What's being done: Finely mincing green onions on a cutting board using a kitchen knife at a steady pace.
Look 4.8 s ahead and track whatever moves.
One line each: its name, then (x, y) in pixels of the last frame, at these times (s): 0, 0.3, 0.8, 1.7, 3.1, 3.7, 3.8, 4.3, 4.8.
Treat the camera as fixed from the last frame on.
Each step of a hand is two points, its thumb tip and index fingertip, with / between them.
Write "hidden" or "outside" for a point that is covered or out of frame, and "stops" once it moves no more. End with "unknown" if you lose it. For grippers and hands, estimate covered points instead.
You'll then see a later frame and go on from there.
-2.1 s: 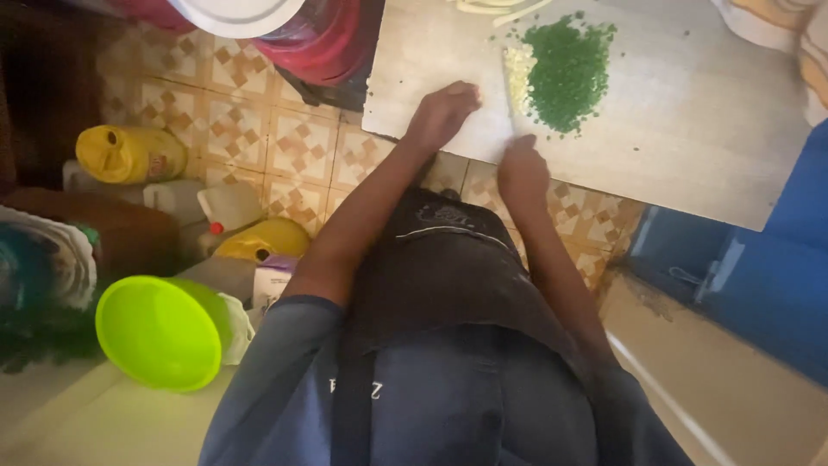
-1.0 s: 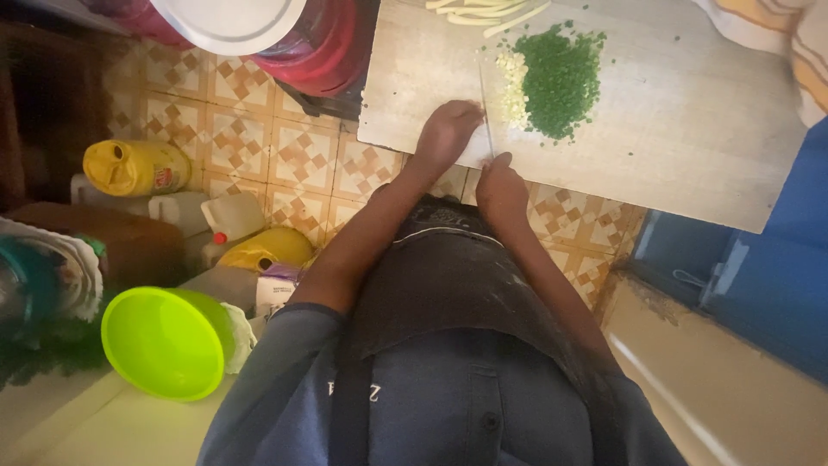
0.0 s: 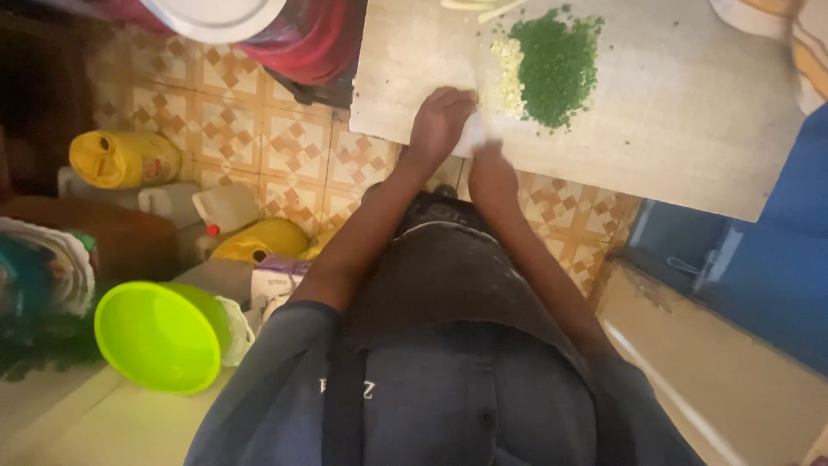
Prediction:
kitchen knife: (484, 111) (489, 100) (477, 118) (482, 115) (486, 136) (479, 117) (474, 114) (468, 96) (478, 107)
right hand: (478, 157)/(491, 147) (487, 150)/(502, 138) (480, 160)/(496, 157) (487, 151)/(506, 148) (494, 186)/(504, 174) (484, 158)/(496, 161) (479, 157)/(491, 162) (476, 137)/(493, 132) (483, 152)/(499, 144)

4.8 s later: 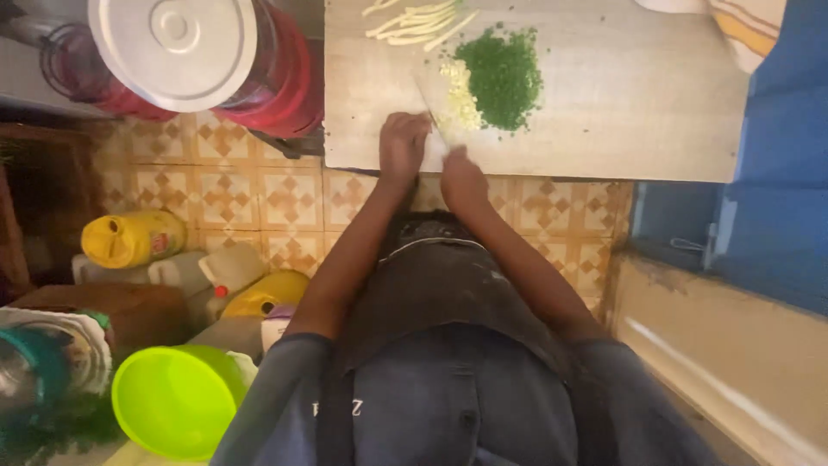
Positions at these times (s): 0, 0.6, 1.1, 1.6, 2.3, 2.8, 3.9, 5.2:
kitchen knife: (436, 122) (438, 127) (443, 127) (446, 115) (433, 95) (435, 99) (461, 129) (426, 127)
right hand: (450, 160)/(464, 151) (449, 164)/(461, 169) (453, 166)/(467, 168) (461, 156)/(471, 152) (429, 121)/(438, 118) (444, 116)/(450, 110) (753, 93)/(776, 68) (442, 164)/(449, 164)

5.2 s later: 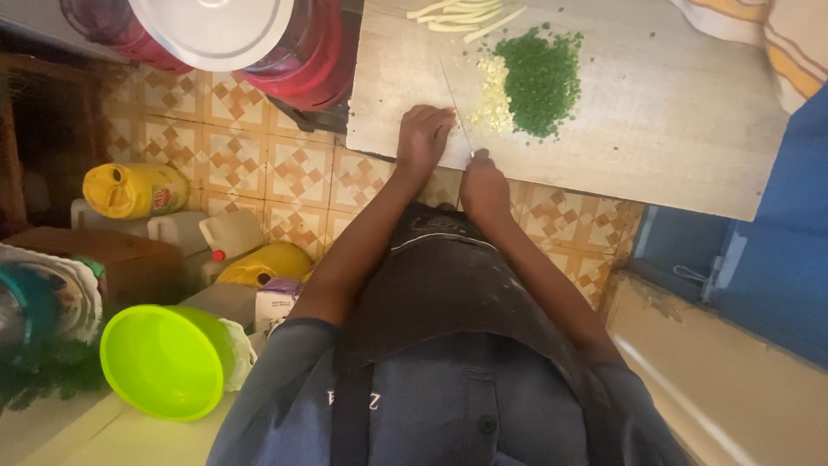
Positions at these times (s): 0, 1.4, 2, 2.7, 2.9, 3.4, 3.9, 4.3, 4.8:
kitchen knife: (462, 123) (466, 134) (456, 132) (465, 146) (460, 120) (461, 154) (502, 140) (502, 154) (481, 135)
small bunch of pale green onion stalks: (453, 115) (453, 116) (449, 116) (448, 115) (450, 115) (438, 110) (430, 110) (434, 114) (472, 123)
left hand: (455, 121)/(456, 120) (455, 122)/(455, 122) (452, 123)/(452, 122) (443, 120)/(452, 122) (446, 121)/(454, 121) (436, 114)/(441, 115) (426, 114)/(431, 109) (437, 119)/(438, 117) (476, 129)/(475, 128)
right hand: (471, 162)/(478, 164) (477, 170)/(487, 162) (465, 164)/(476, 167) (476, 183)/(482, 191) (469, 156)/(483, 149) (474, 189)/(483, 194) (516, 186)/(520, 175) (512, 192)/(520, 193) (491, 175)/(498, 179)

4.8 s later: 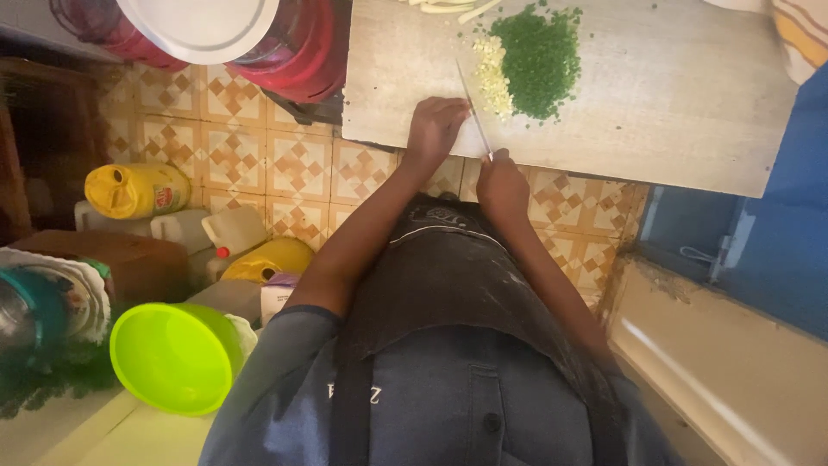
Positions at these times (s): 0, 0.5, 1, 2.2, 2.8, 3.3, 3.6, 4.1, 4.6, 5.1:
kitchen knife: (476, 119) (474, 105) (470, 99) (482, 138) (467, 104) (473, 120) (484, 129) (470, 107) (461, 94) (475, 139)
left hand: (472, 113)/(470, 112) (468, 109)/(470, 109) (467, 106)/(468, 108) (462, 114)/(467, 109) (463, 109)/(466, 111) (458, 109)/(469, 112) (463, 107)/(466, 108) (459, 106)/(463, 110) (462, 103)/(462, 105) (455, 102)/(462, 110)
right hand: (488, 160)/(496, 164) (481, 152)/(487, 155) (477, 146)/(483, 151) (489, 181)/(494, 179) (470, 144)/(481, 150) (477, 155)/(484, 158) (488, 165)/(496, 170) (473, 147)/(485, 153) (467, 135)/(477, 142) (479, 176)/(491, 183)

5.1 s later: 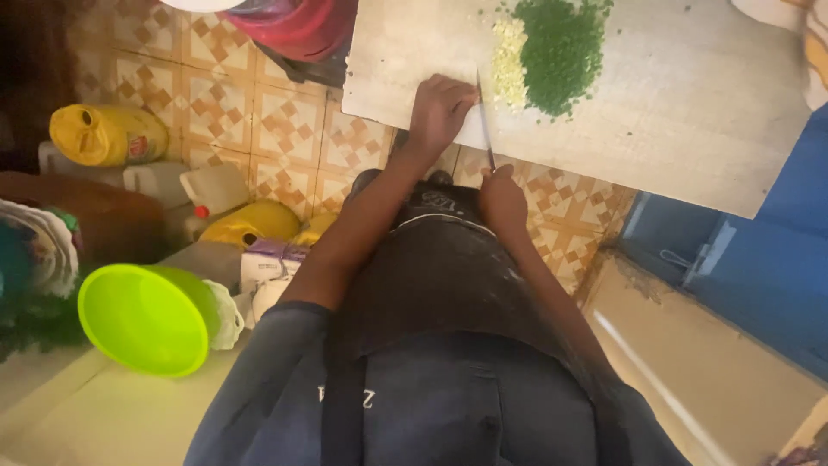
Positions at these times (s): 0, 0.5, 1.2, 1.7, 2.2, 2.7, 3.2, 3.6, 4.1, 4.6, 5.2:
kitchen knife: (486, 132) (489, 115) (489, 138) (512, 128) (527, 128) (479, 116) (473, 96) (475, 125) (477, 105) (474, 116) (471, 98)
right hand: (486, 172)/(497, 179) (495, 157)/(505, 160) (491, 177)/(501, 183) (515, 165)/(519, 177) (527, 161)/(533, 171) (483, 155)/(487, 163) (475, 136)/(483, 143) (475, 166)/(490, 161) (481, 147)/(490, 142) (475, 157)/(484, 164) (472, 141)/(480, 150)

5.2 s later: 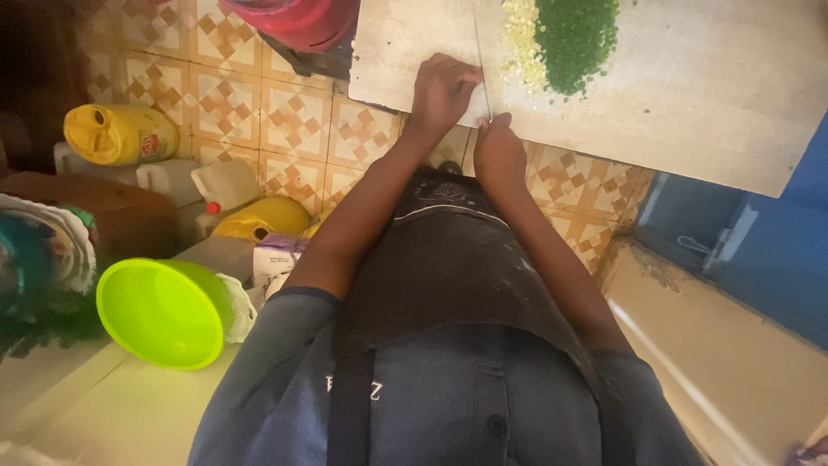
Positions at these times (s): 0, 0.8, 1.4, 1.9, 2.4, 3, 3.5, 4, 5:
kitchen knife: (483, 75) (493, 105) (496, 87) (492, 73) (491, 57) (500, 76) (491, 80) (487, 71) (483, 86)
left hand: (475, 74)/(483, 84) (478, 65)/(490, 74) (496, 68)/(474, 99) (491, 65)/(489, 82) (485, 64)/(491, 74) (483, 69)/(483, 84) (484, 69)/(486, 77) (470, 66)/(481, 82) (469, 69)/(477, 78)
right hand: (484, 120)/(492, 130) (490, 148)/(497, 158) (491, 132)/(501, 143) (486, 118)/(492, 130) (485, 101)/(490, 112) (497, 114)/(510, 119) (489, 126)/(496, 135) (485, 112)/(493, 124) (482, 128)/(488, 138)

